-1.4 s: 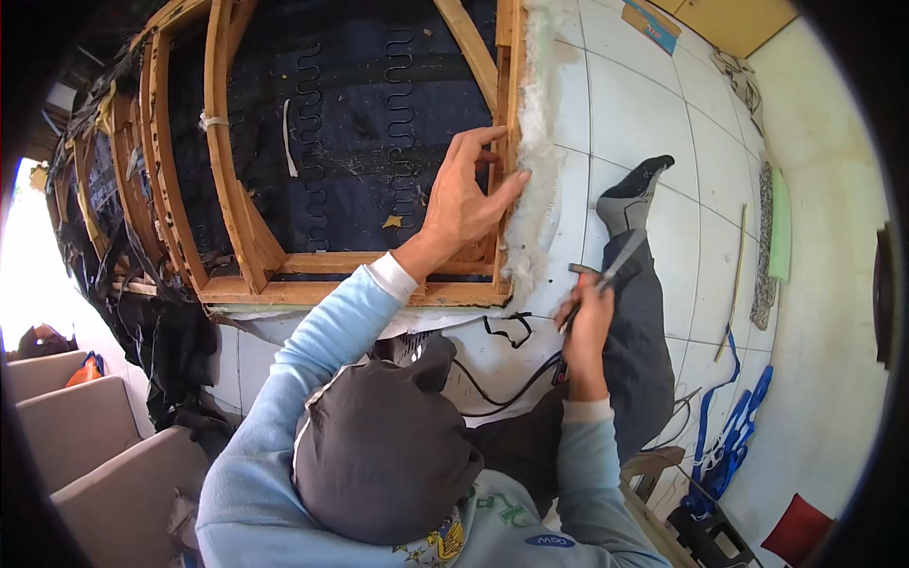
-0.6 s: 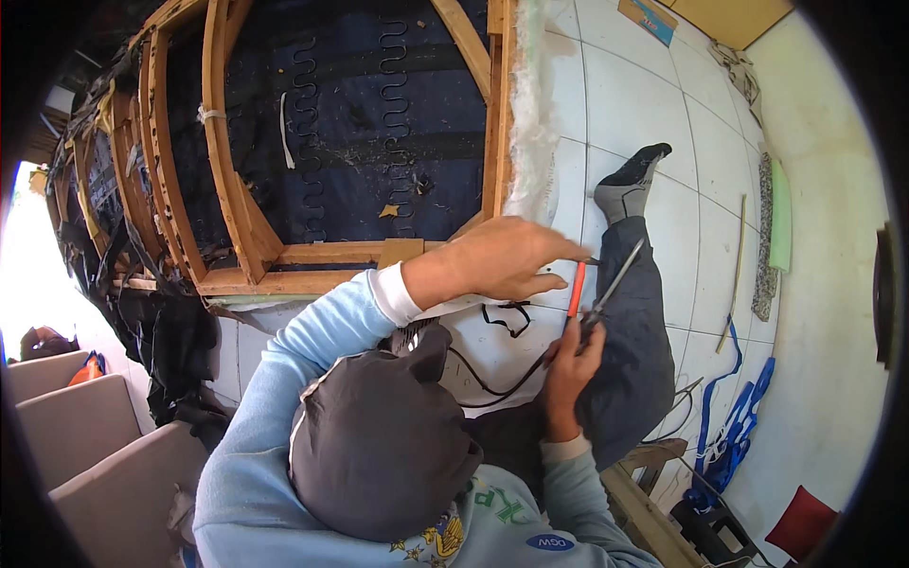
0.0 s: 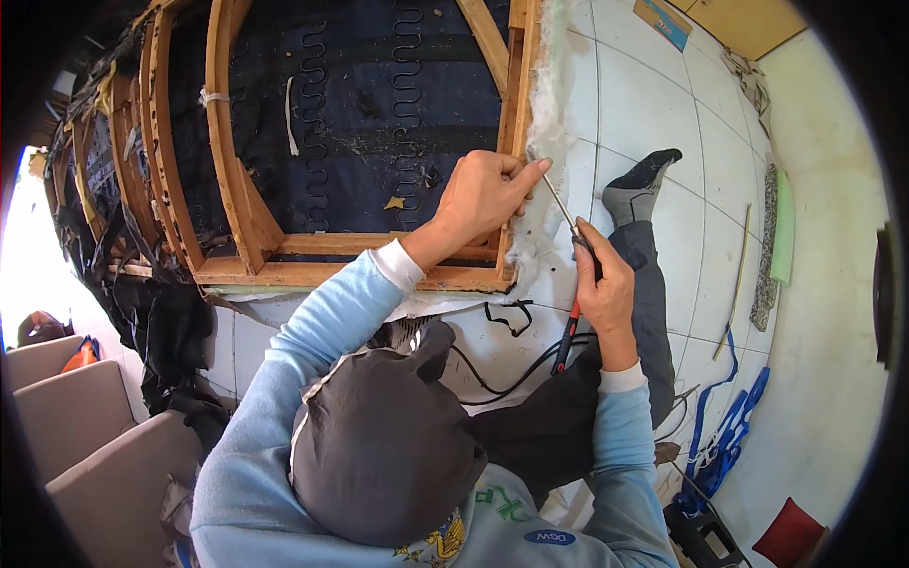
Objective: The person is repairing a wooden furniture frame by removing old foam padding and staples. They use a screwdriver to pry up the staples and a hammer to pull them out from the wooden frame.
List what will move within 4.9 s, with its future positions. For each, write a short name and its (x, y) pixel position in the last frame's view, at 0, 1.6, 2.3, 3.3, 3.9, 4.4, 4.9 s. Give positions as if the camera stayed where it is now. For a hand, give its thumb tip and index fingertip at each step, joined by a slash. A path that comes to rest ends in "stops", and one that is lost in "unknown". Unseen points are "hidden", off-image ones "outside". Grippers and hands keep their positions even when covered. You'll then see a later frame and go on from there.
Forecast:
flathead screwdriver with dark handle: (570, 222) (574, 209) (580, 225) (565, 164) (557, 173) (562, 151) (567, 150)
left hand: (546, 165)/(519, 200) (542, 168)/(507, 195) (536, 173)/(504, 189) (551, 98)/(517, 91) (526, 76)/(527, 71) (522, 66)/(521, 55) (512, 74)/(514, 65)
right hand: (580, 245)/(583, 218) (586, 231)/(585, 207) (598, 245)/(601, 221) (570, 200)/(571, 174) (573, 207)/(564, 177) (574, 187)/(568, 160) (582, 170)/(569, 150)

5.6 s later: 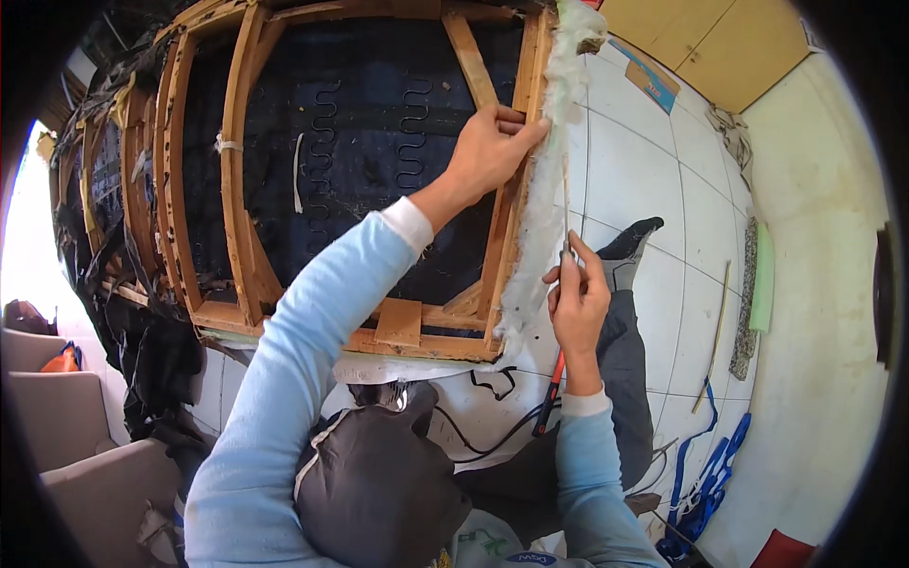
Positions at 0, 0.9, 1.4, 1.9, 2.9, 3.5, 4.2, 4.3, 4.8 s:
flathead screwdriver with dark handle: (567, 227) (555, 177) (555, 173) (565, 183) (571, 173) (566, 217) (552, 232) stops
left hand: (541, 120)/(515, 126) (562, 131)/(516, 119) (553, 128)/(514, 118) (559, 127)/(519, 121) (551, 136)/(518, 125) (542, 113)/(522, 130) (551, 174)/(521, 140) stops
right hand: (564, 257)/(564, 234) (563, 206)/(557, 188) (555, 208)/(562, 181) (573, 215)/(566, 186) (574, 205)/(585, 176) (563, 261)/(571, 237) (559, 266)/(552, 250) (555, 266)/(556, 248) (561, 257)/(554, 240)

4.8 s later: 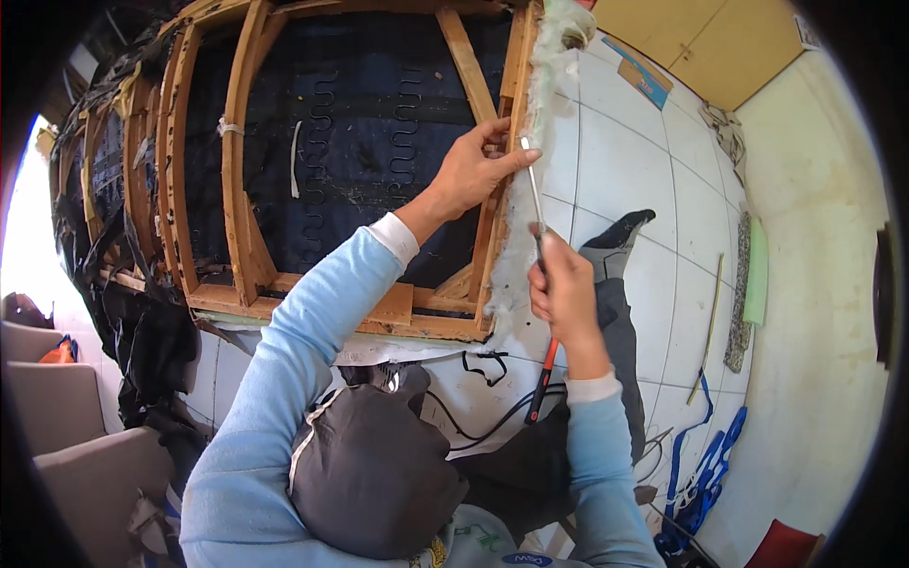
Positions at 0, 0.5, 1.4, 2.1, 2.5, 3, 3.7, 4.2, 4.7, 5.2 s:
flathead screwdriver with dark handle: (538, 213) (539, 202) (571, 204) (568, 143) (558, 129) (590, 271) (590, 261) (587, 260) (611, 20) (597, 7)
left hand: (542, 155)/(515, 127) (535, 151)/(516, 127) (544, 63)/(531, 55) (580, 39)/(568, 24) (598, 30)/(592, 9) (543, 64)/(531, 56) (558, 74)/(551, 32) (556, 61)/(551, 17) (554, 125)/(548, 60) (542, 10)/outside
right hand: (551, 237)/(544, 222) (542, 234)/(552, 212) (568, 240)/(567, 230) (568, 173)/(585, 154) (559, 162)/(575, 146) (578, 299)/(586, 289) (576, 291)/(583, 281) (568, 280)/(574, 273) (576, 25)/(578, 46) (567, 5)/(566, 15)

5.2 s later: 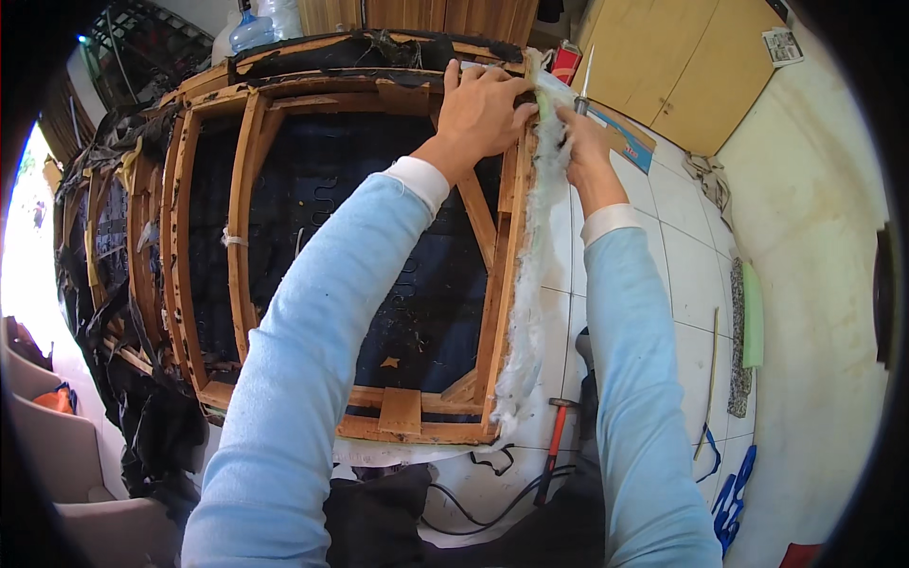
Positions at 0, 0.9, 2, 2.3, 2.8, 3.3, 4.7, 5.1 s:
flathead screwdriver with dark handle: (584, 94) (590, 177) (574, 156) (573, 157) (567, 157) (569, 161) (568, 177) (572, 155)
left hand: (533, 108)/(526, 82) (535, 92)/(529, 87) (530, 108)/(530, 89) (531, 109)/(531, 90) (530, 109)/(531, 90) (531, 110)/(528, 59) (504, 89)/(508, 78) (499, 99)/(500, 67)
right hand: (555, 96)/(554, 105) (574, 190)/(573, 211) (586, 190)/(586, 166) (584, 191)/(585, 167) (571, 187)/(579, 184) (580, 169)/(568, 200) (575, 216)/(582, 188) (583, 186)/(581, 158)

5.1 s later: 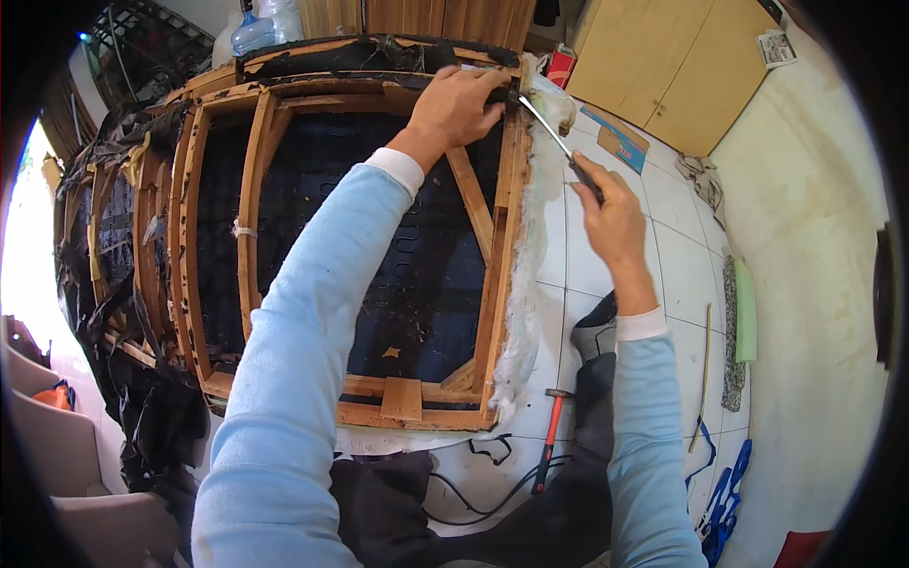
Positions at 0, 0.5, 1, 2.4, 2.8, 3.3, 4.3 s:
flathead screwdriver with dark handle: (567, 153) (504, 69) (572, 166) (561, 161) (574, 159) (571, 156) (638, 337)
left hand: (499, 101)/(500, 71) (484, 113)/(467, 76) (488, 141)/(487, 77) (517, 91)/(508, 87) (512, 96)/(513, 81) (507, 110)/(516, 95) (518, 92)/(509, 85)
right hand: (577, 183)/(576, 156) (535, 95)/(530, 69) (585, 197)/(593, 193) (569, 196)/(582, 186) (580, 190)/(591, 180) (582, 186)/(592, 174) (633, 359)/(641, 353)

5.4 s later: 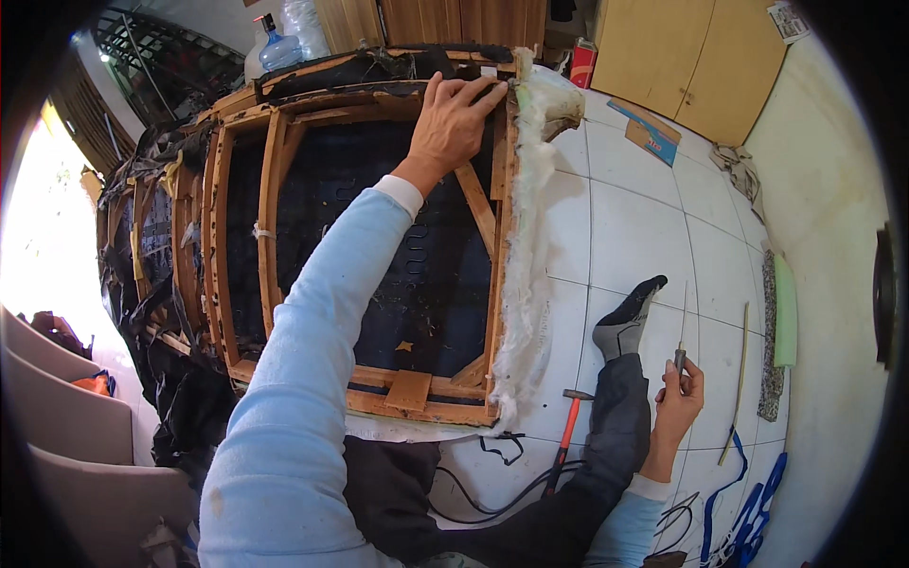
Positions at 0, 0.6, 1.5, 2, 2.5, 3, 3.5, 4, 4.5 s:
flathead screwdriver with dark handle: (682, 338) (666, 336) (541, 167) (548, 160) (552, 156) (592, 245) (588, 359) (595, 354) (605, 349)
left hand: (483, 113)/(505, 88) (513, 99)/(508, 91) (536, 125)/(497, 74) (539, 126)/(498, 77) (537, 127)/(499, 76) (529, 104)/(503, 78) (511, 107)/(477, 55) (436, 125)/(413, 74) (384, 116)/(366, 76)
right hand: (671, 362)/(679, 359) (656, 361)/(663, 356) (547, 200)/(554, 179) (551, 181)/(553, 165) (555, 181)/(562, 156) (587, 264)/(598, 249) (580, 377)/(588, 365) (583, 371)/(594, 358) (588, 366)/(606, 355)

